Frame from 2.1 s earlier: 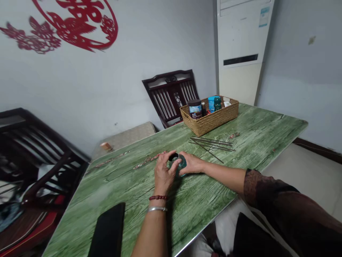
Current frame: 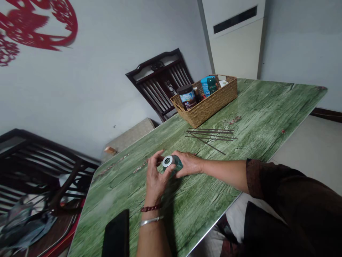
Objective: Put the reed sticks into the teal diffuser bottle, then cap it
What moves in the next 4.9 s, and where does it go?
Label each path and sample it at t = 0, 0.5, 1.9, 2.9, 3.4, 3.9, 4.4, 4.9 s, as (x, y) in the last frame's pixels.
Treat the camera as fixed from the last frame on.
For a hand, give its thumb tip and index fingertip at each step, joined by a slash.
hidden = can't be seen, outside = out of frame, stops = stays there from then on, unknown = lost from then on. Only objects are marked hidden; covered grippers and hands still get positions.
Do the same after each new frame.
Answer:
teal glass diffuser bottle: (175, 165) (175, 165) (170, 164) (167, 170) (167, 170) (167, 170) (170, 167) (167, 169)
silver ring bottle cap: (168, 161) (168, 162) (162, 162) stops
left hand: (173, 164)/(164, 151) (171, 166)/(167, 152) (166, 166)/(167, 155) (155, 183)/(153, 198) (157, 182)/(153, 197) (150, 167)/(144, 156) (163, 165)/(160, 154) (138, 170)/(147, 155)
right hand: (174, 178)/(171, 159) (173, 179)/(172, 159) (166, 178)/(164, 158) (182, 156)/(198, 158) (182, 159)/(198, 162) (169, 176)/(166, 153) (170, 176)/(167, 159) (170, 178)/(166, 160)

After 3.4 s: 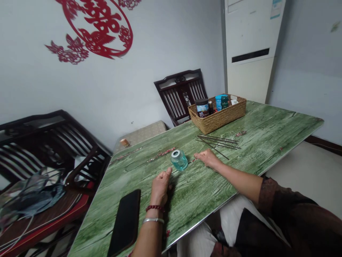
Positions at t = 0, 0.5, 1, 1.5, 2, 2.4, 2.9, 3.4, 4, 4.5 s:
silver ring bottle cap: (176, 153) (175, 155) (175, 154) (175, 155) (175, 155) (175, 155) (159, 154) (159, 165) (160, 166) (162, 167)
left hand: (172, 168)/(165, 181) (169, 155)/(164, 147) (177, 157)/(175, 149) (159, 155)/(166, 147) (159, 155)/(164, 148) (161, 155)/(164, 147) (166, 156)/(156, 153) (165, 164)/(161, 160) (172, 158)/(172, 151) (183, 165)/(175, 152)
right hand: (193, 155)/(205, 161) (179, 167)/(179, 149) (179, 169)/(179, 155) (180, 171)/(178, 156) (179, 171)/(178, 156) (179, 171)/(178, 156) (179, 171)/(179, 156) (180, 171)/(178, 156) (196, 146)/(194, 142) (214, 142)/(214, 142)

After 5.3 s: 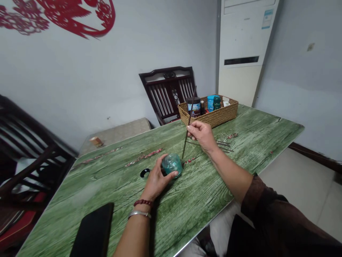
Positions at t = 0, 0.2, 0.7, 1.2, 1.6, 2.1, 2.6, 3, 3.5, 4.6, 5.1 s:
dark reed stick: (189, 125) (174, 124) (159, 141) (159, 141) (159, 141) (159, 141) (159, 141) (159, 141) (159, 141) hidden hidden
dark reed stick: hidden hidden hidden hidden (192, 129) (170, 127) (163, 138) (163, 138) (163, 138) hidden hidden
dark reed stick: hidden hidden hidden hidden hidden hidden hidden hidden (200, 145) (156, 142) (150, 144)
right hand: (186, 127)/(186, 131) (171, 128)/(172, 131) (174, 144)/(174, 143) (206, 145)/(206, 145) (196, 133)/(194, 133) (166, 130)/(170, 130) (184, 140)/(184, 140) (209, 141)/(208, 142) (207, 146)/(207, 147) (165, 146)/(164, 143) (208, 140)/(207, 140)

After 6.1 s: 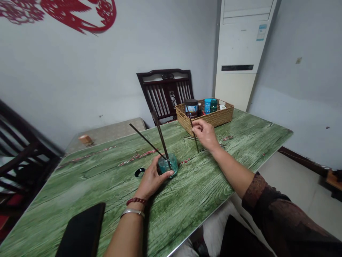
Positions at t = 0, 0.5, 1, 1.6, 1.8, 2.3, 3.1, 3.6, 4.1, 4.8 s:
dark reed stick: (192, 128) (166, 133) hidden hidden hidden hidden hidden hidden hidden hidden
dark reed stick: hidden hidden hidden hidden (196, 145) (183, 119) (164, 133) (164, 133) (164, 133) hidden
dark reed stick: hidden hidden hidden hidden hidden hidden (199, 139) (204, 142) (203, 121) (166, 135)
right hand: (192, 129)/(192, 126) (163, 138)/(165, 136) (200, 135)/(198, 135) (206, 145)/(206, 144) (205, 143)/(205, 145) (179, 126)/(181, 125) (202, 137)/(200, 136) (209, 141)/(210, 143) (200, 131)/(200, 129) (166, 147)/(167, 146)

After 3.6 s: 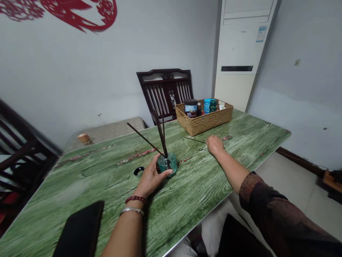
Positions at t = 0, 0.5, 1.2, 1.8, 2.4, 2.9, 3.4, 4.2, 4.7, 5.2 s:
teal glass diffuser bottle: (167, 165) (167, 165) (168, 165) (166, 162) (159, 146) (160, 144) (160, 144) (160, 144) (163, 146) (173, 165)
bunch of dark reed sticks: hidden hidden hidden (157, 136) (151, 122) (153, 120) (153, 120) (153, 120) (155, 122) (164, 136)
dark reed stick: (146, 140) (146, 140) (146, 140) (141, 138) (139, 125) (142, 122) (142, 122) (142, 122) (144, 126) hidden
dark reed stick: (203, 141) (202, 120) (165, 134) hidden hidden hidden hidden hidden hidden hidden
left hand: (172, 169)/(163, 154) (171, 170)/(164, 154) (172, 170)/(164, 153) (168, 164)/(161, 153) (163, 146)/(156, 139) (157, 145)/(145, 141) (142, 156)/(127, 139) (142, 144)/(137, 142) (167, 144)/(158, 138) (181, 163)/(173, 153)
right hand: (208, 140)/(209, 142) (199, 131)/(199, 128) (165, 146)/(166, 144) (183, 151)/(181, 151) (182, 151)/(181, 153) (181, 152)/(181, 152) (182, 130)/(177, 115) (183, 144)/(180, 138) (176, 140)/(177, 136) (165, 154)/(164, 152)

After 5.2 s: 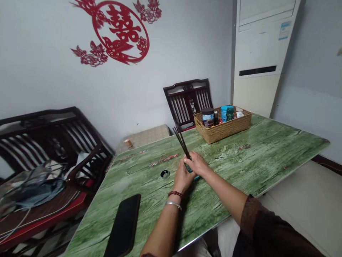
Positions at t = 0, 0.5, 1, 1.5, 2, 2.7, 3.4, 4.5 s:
silver ring bottle cap: (165, 174) (168, 169) (170, 165) (186, 155) (190, 160) stops
bunch of dark reed sticks: (183, 145) (209, 115) (218, 149) (217, 150) (222, 149) stops
left hand: (198, 169)/(191, 159) (172, 166)/(167, 159) (174, 164)/(174, 159) (188, 156)/(185, 151) (192, 163)/(189, 157) (191, 163)/(189, 156) (190, 162)/(191, 155) (192, 163)/(186, 151)
right hand: (184, 160)/(184, 158) (201, 125)/(196, 132) (223, 152)/(224, 150) (219, 151)/(222, 148) (192, 178)/(188, 161) (189, 177)/(188, 160) stops

